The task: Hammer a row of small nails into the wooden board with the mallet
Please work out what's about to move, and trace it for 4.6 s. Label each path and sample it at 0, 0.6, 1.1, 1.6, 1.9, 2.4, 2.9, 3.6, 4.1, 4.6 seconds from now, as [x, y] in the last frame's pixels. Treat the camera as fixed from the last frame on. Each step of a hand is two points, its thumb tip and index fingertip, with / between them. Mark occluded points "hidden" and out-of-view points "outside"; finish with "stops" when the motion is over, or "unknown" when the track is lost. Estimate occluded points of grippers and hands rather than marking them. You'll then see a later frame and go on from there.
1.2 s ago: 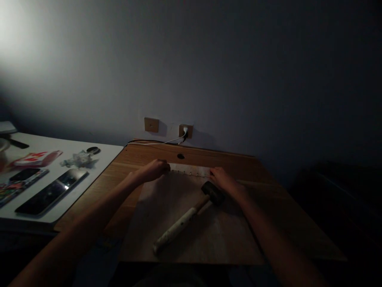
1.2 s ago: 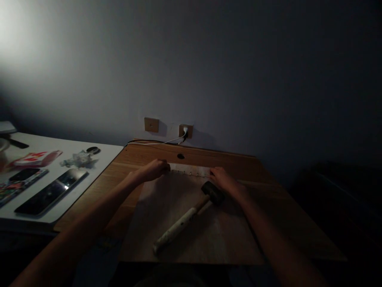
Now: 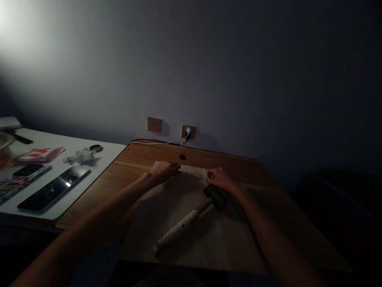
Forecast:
bunch of small nails: [192, 175] [192, 175] hidden hidden hidden hidden [181, 168] [175, 168] [167, 166] [172, 169]
left hand: [178, 173]/[176, 173] [178, 159]/[175, 167] [182, 172]/[181, 172] unknown
right hand: [208, 179]/[208, 180] [206, 163]/[209, 171] [202, 164]/[202, 168] [191, 175]/[197, 176] [196, 164]/[199, 167] [204, 162]/[208, 168] [181, 164]/[183, 166] [179, 158]/[173, 155] [192, 173]/[188, 172] [177, 162]/[173, 159]

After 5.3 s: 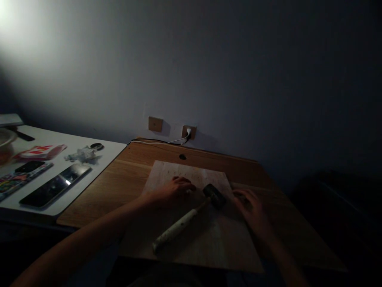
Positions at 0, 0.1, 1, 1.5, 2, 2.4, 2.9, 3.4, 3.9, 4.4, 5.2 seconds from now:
square wooden board: [189, 206] [189, 206] [148, 194] [144, 193] [160, 193] [186, 205] [188, 210] stops
black-headed mallet with pale handle: [194, 212] [194, 212] [194, 212] [194, 212] [194, 212] [194, 212] [194, 212] [214, 216] [235, 221] [235, 216] [240, 220]
left hand: [189, 196]/[195, 193] [180, 197]/[189, 192] [89, 193]/[94, 187] [95, 187]/[94, 182] unknown
right hand: [235, 198]/[231, 194] [241, 208]/[237, 203] [190, 207]/[191, 197] [187, 204]/[186, 195] [201, 204]/[200, 197] [237, 218]/[234, 213] [213, 224]/[209, 210] unknown

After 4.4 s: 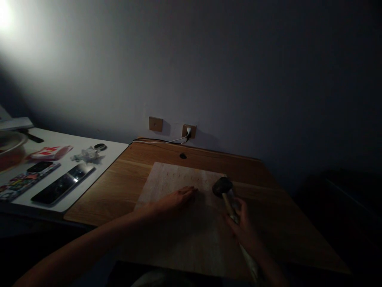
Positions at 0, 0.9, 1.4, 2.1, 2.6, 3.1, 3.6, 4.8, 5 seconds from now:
black-headed mallet with pale handle: [233, 214] [239, 218] [238, 216] [237, 213] [234, 205] [233, 206] [234, 211] stops
left hand: [189, 200]/[198, 197] [211, 181]/[215, 180] [213, 181]/[216, 182] [212, 182]/[217, 177] [212, 181]/[218, 175] [213, 182]/[217, 175] [198, 210]/[202, 205] [204, 180]/[208, 180] [204, 180]/[208, 179]
right hand: [225, 214]/[230, 203] [230, 209]/[230, 210] [229, 209]/[230, 212] [229, 207]/[231, 211] [227, 199]/[227, 201] [224, 201]/[224, 200] [226, 204]/[226, 202] [225, 204]/[226, 210] [226, 204]/[228, 209]

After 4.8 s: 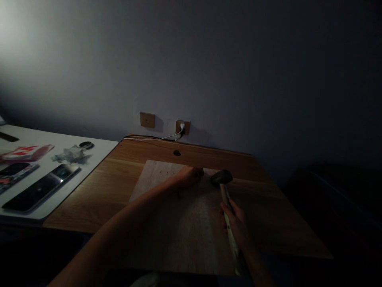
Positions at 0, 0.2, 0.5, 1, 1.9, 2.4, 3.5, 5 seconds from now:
black-headed mallet with pale handle: [227, 207] [227, 206] [222, 199] [218, 200] [220, 210] [220, 210] [219, 211] [213, 209]
left hand: [198, 177]/[202, 177] [198, 177]/[202, 176] [198, 177]/[204, 171] [198, 177]/[204, 170] [172, 195]/[175, 193] [191, 174]/[195, 174] [191, 177]/[195, 177] [175, 195]/[178, 190]
right hand: [219, 202]/[220, 207] [220, 201]/[222, 206] [215, 194]/[217, 199] [210, 195]/[211, 197] [213, 210]/[213, 207] [214, 209]/[214, 211] [213, 208]/[212, 208] [207, 208]/[207, 206]

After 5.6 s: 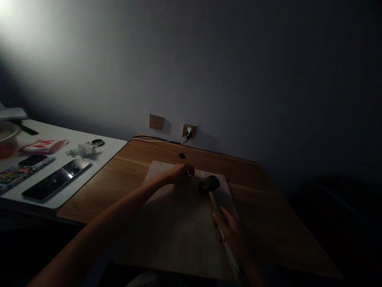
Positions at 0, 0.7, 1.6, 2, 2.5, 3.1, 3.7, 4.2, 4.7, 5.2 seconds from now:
black-headed mallet with pale handle: [217, 214] [217, 215] [210, 198] [207, 199] [208, 200] [208, 211] [209, 212] [209, 211] [208, 211] [202, 197]
left hand: [185, 178]/[191, 177] [187, 177]/[191, 177] [186, 178]/[193, 171] [190, 180]/[193, 170] [186, 178]/[193, 171] [175, 195]/[180, 192] [179, 175]/[183, 175] [179, 175]/[185, 174] [183, 176]/[185, 177] [180, 176]/[185, 172]
right hand: [212, 211]/[212, 214] [212, 210]/[212, 214] [203, 192]/[203, 197] [199, 195]/[200, 198] [200, 196]/[200, 199] [201, 211]/[201, 209] [203, 209]/[202, 211] [203, 208]/[203, 212] [202, 209]/[203, 214] [194, 193]/[195, 200]

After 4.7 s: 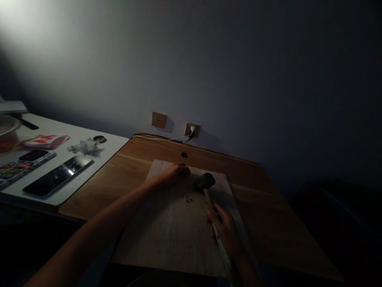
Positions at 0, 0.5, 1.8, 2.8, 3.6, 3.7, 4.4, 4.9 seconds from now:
black-headed mallet with pale handle: [212, 211] [206, 198] [202, 198] [209, 208] [209, 209] [209, 206] [212, 207] [213, 206]
left hand: [186, 175]/[188, 177] [183, 175]/[188, 171] [182, 176]/[189, 168] [183, 176]/[184, 177] [176, 175]/[181, 174] stops
right hand: [206, 209]/[206, 214] [199, 192]/[199, 200] [197, 194]/[196, 196] [204, 204]/[203, 209] [204, 203]/[203, 201] [202, 204]/[202, 199] [200, 197]/[203, 201] [200, 192]/[202, 197]

